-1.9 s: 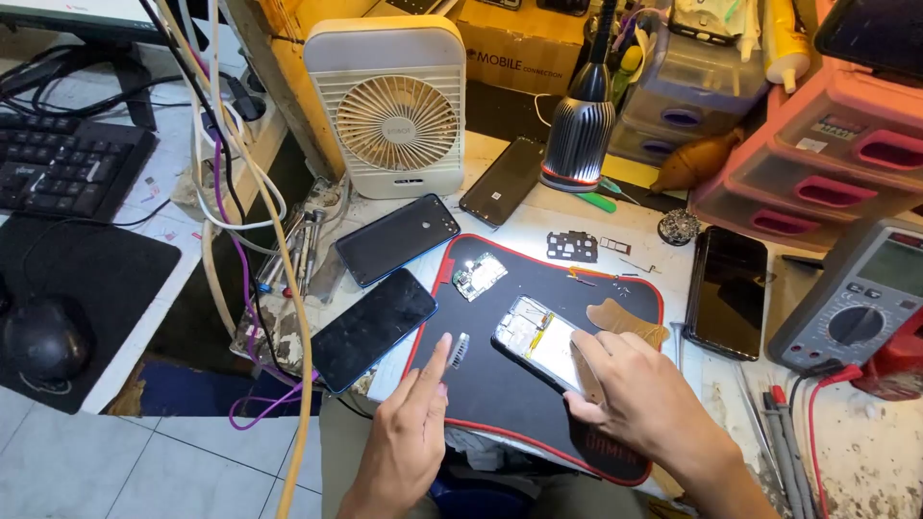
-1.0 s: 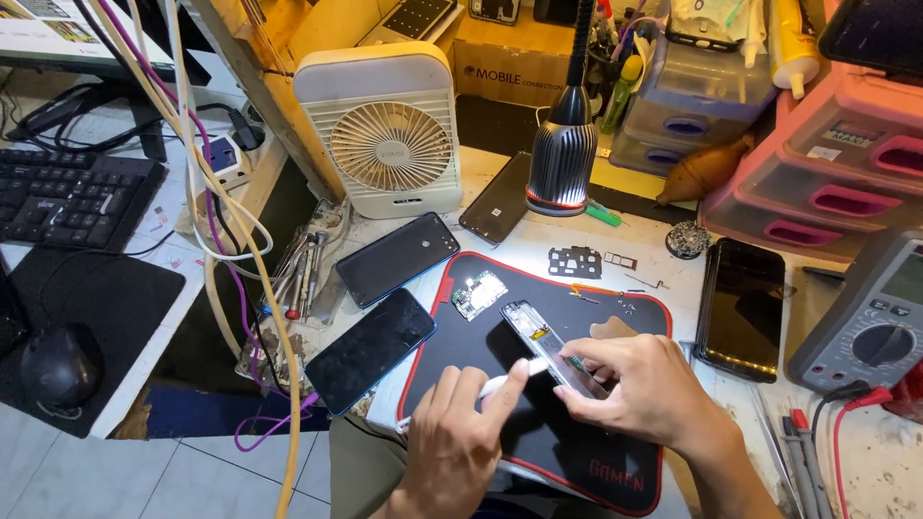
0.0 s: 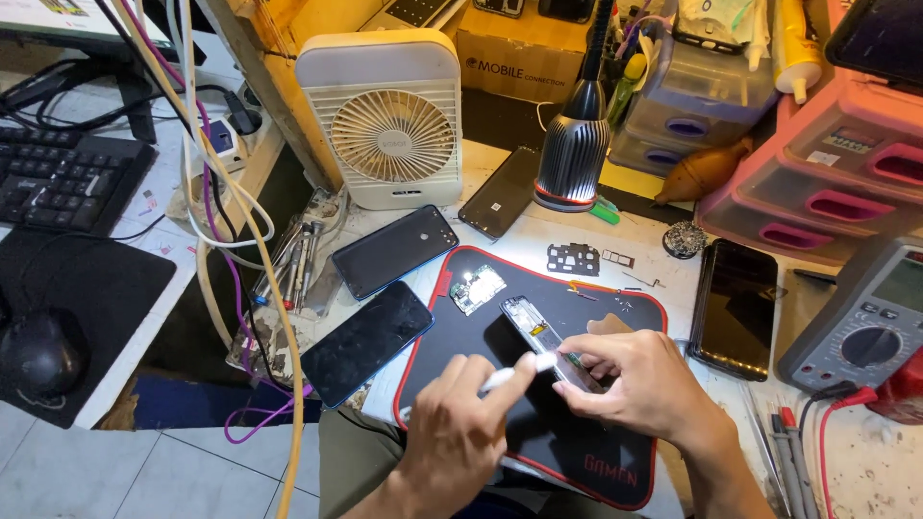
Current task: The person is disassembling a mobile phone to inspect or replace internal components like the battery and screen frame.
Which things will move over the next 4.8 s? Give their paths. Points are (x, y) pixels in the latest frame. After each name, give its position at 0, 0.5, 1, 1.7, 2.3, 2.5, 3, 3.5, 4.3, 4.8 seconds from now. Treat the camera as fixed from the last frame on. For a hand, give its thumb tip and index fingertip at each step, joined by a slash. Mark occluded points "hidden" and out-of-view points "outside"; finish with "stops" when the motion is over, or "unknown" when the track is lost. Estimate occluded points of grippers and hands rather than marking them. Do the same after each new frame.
smartphone with exposed battery and no back cover: (555, 356) (556, 356) (556, 356) (556, 356) (556, 353) (556, 355) (556, 357) (557, 358) (580, 340) (548, 331)
white toothbrush: (490, 383) (486, 374) (490, 379) (489, 379) (501, 397) (477, 364) (506, 404) (483, 373) (454, 362) (427, 355)
left hand: (481, 396)/(531, 356) (498, 377)/(526, 348) (498, 381)/(531, 353) (480, 391)/(528, 353) (518, 395)/(543, 370) (469, 369)/(508, 336) (519, 397)/(546, 375) (478, 378)/(516, 344) (471, 365)/(481, 339) (515, 350)/(514, 308)
right hand: (560, 392)/(560, 359) (562, 391)/(559, 363) (564, 392)/(563, 361) (563, 394)/(561, 360) (564, 389)/(559, 358) (560, 393)/(560, 361) (566, 395)/(561, 358) (563, 395)/(561, 369) (612, 346)/(639, 371) (587, 345)/(560, 350)

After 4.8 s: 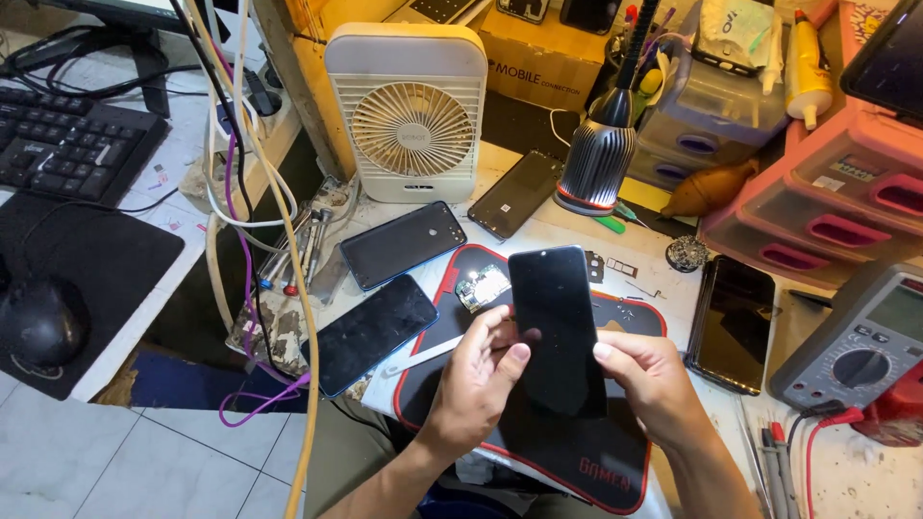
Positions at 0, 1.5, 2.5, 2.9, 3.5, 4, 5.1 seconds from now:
smartphone with exposed battery and no back cover: (557, 332) (539, 358) (546, 371) (534, 351) (546, 364) stops
left hand: (526, 347)/(525, 307) (538, 345)/(518, 306) (549, 343)/(542, 300) (530, 323)/(532, 292) (550, 331)/(559, 300) (556, 334)/(564, 305) (553, 337)/(563, 305)
right hand: (594, 349)/(565, 351) (577, 335)/(565, 371) (599, 312)/(590, 381) (582, 363)/(576, 299) (579, 361)/(577, 289) (585, 338)/(581, 296) (587, 332)/(585, 296)

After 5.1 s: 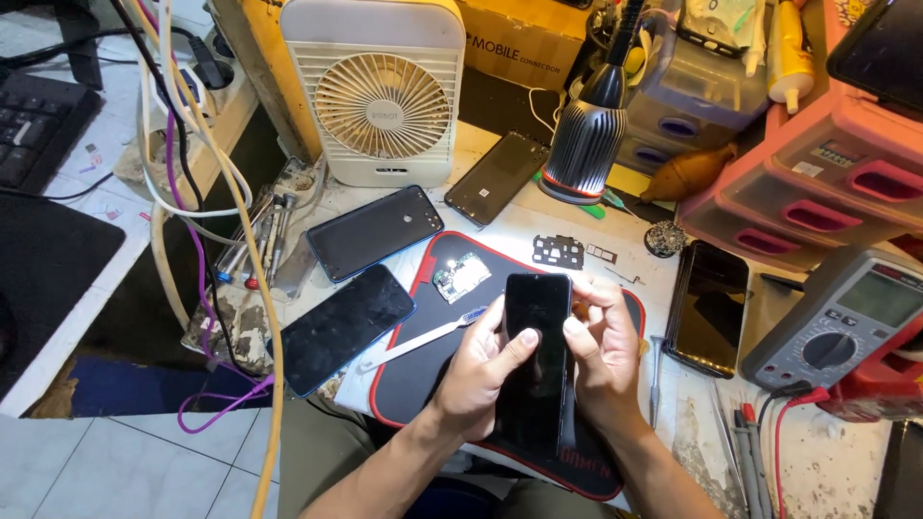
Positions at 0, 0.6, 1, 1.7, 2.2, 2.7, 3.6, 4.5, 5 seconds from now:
smartphone with exposed battery and no back cover: (534, 363) (529, 360) (525, 362) (540, 371) (517, 339) (513, 343) stops
left hand: (536, 333)/(545, 297) (531, 326)/(539, 296) (530, 327)/(540, 296) (549, 346)/(559, 309) (523, 321)/(510, 280) (528, 329)/(500, 274) (527, 334)/(501, 275) (520, 328)/(495, 271) (523, 330)/(504, 287)
right hand: (571, 326)/(568, 289) (561, 361)/(565, 284) (557, 345)/(560, 284) (578, 303)/(583, 301) (605, 335)/(579, 342) (559, 417)/(551, 397) (556, 414)/(552, 414) (552, 420)/(543, 401) (556, 430)/(548, 413)

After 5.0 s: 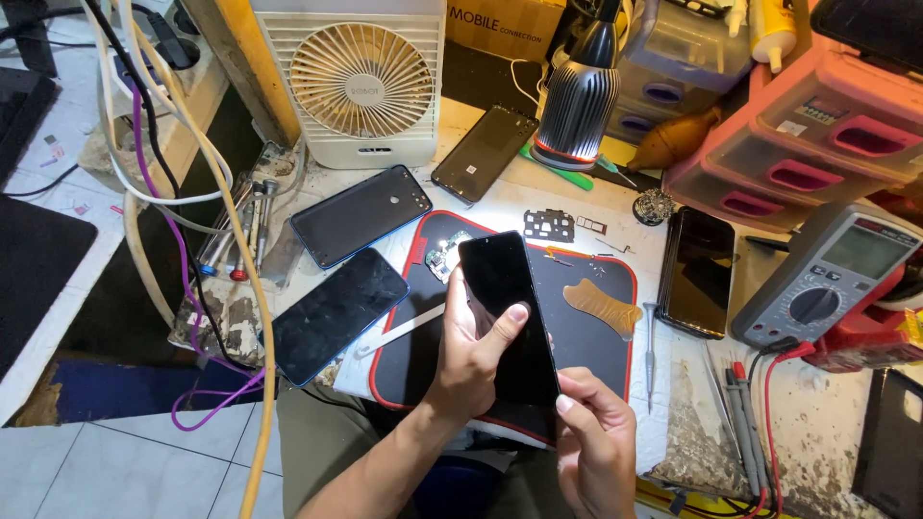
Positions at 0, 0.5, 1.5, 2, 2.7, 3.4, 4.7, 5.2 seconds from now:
smartphone with exposed battery and no back cover: (511, 320) (516, 324) (518, 326) (518, 329) (523, 332) (521, 332) (521, 346) (531, 356)
left hand: (526, 304)/(504, 262) (535, 313)/(505, 255) (533, 312)/(512, 256) (538, 315)/(517, 278) (541, 319)/(527, 264) (536, 323)/(512, 257) (540, 331)/(522, 290) (546, 336)/(551, 296)
right hand: (561, 401)/(552, 386) (561, 395)/(559, 393) (562, 396)/(558, 396) (561, 382)/(560, 405) (563, 374)/(574, 418) (564, 387)/(572, 408) (561, 332)/(592, 379) outside/(536, 450)

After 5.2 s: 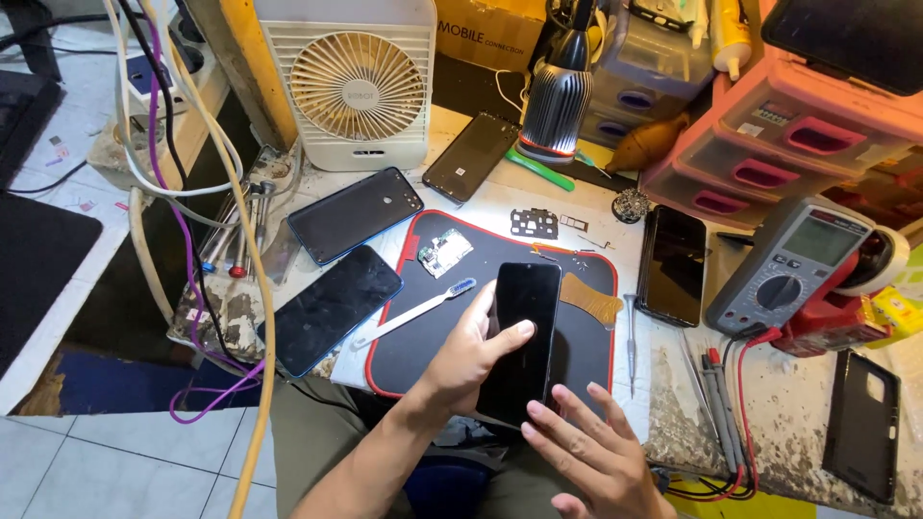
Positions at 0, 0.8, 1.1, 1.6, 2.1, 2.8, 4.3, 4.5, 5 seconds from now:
smartphone with exposed battery and no back cover: (519, 343) (526, 355) (528, 346) (528, 361) (516, 376) (513, 346) (504, 333) (511, 340) (520, 348)
left hand: (533, 322)/(536, 288) (541, 336)/(548, 292) (542, 329)/(552, 281) (540, 345)/(537, 286) (532, 361)/(546, 304) (525, 328)/(528, 277) (511, 309)/(500, 268) (520, 316)/(501, 264) (531, 330)/(525, 288)
right hand: (558, 505)/(526, 431) (544, 517)/(507, 477) (587, 422)/(547, 356) (604, 369)/(589, 291) (648, 354)/(643, 268) (558, 430)/(539, 349) (541, 385)/(539, 388) (551, 352)/(568, 405) (560, 333)/(583, 396)

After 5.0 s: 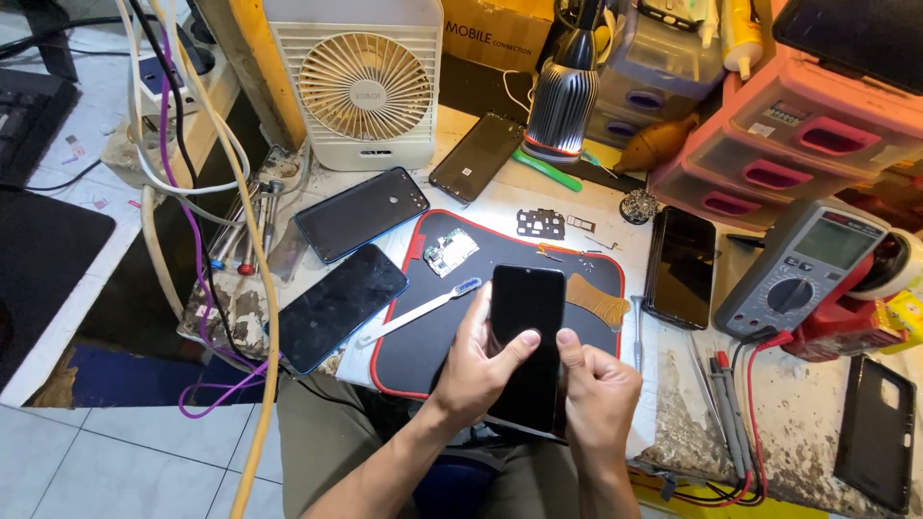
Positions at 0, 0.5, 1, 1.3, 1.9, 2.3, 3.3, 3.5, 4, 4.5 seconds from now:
smartphone with exposed battery and no back cover: (525, 347) (527, 357) (532, 360) (532, 354) (517, 344) (512, 336) (505, 342) (508, 352) stops
brown rubber air blower bulb: (655, 146) (655, 146) (655, 146) (655, 146) (655, 146) (655, 146) (655, 146) (655, 146) (676, 120) (610, 252)
left hand: (536, 329)/(529, 287) (539, 340)/(531, 282) (542, 343)/(543, 292) (541, 341)/(534, 284) (523, 320)/(522, 282) (515, 314)/(507, 271) (456, 287)/(550, 297) (465, 292)/(561, 317) (467, 290)/(555, 302) (480, 289)/(565, 322)
right hand: (565, 332)/(588, 396) (595, 295)/(587, 268) (581, 281)/(584, 298) (615, 277)/(601, 258) (596, 442)/(562, 420) (564, 400)/(541, 388) (656, 145)/(693, 138) (631, 129)/(687, 110) (683, 133)/(766, 91) (633, 222)/(614, 224)

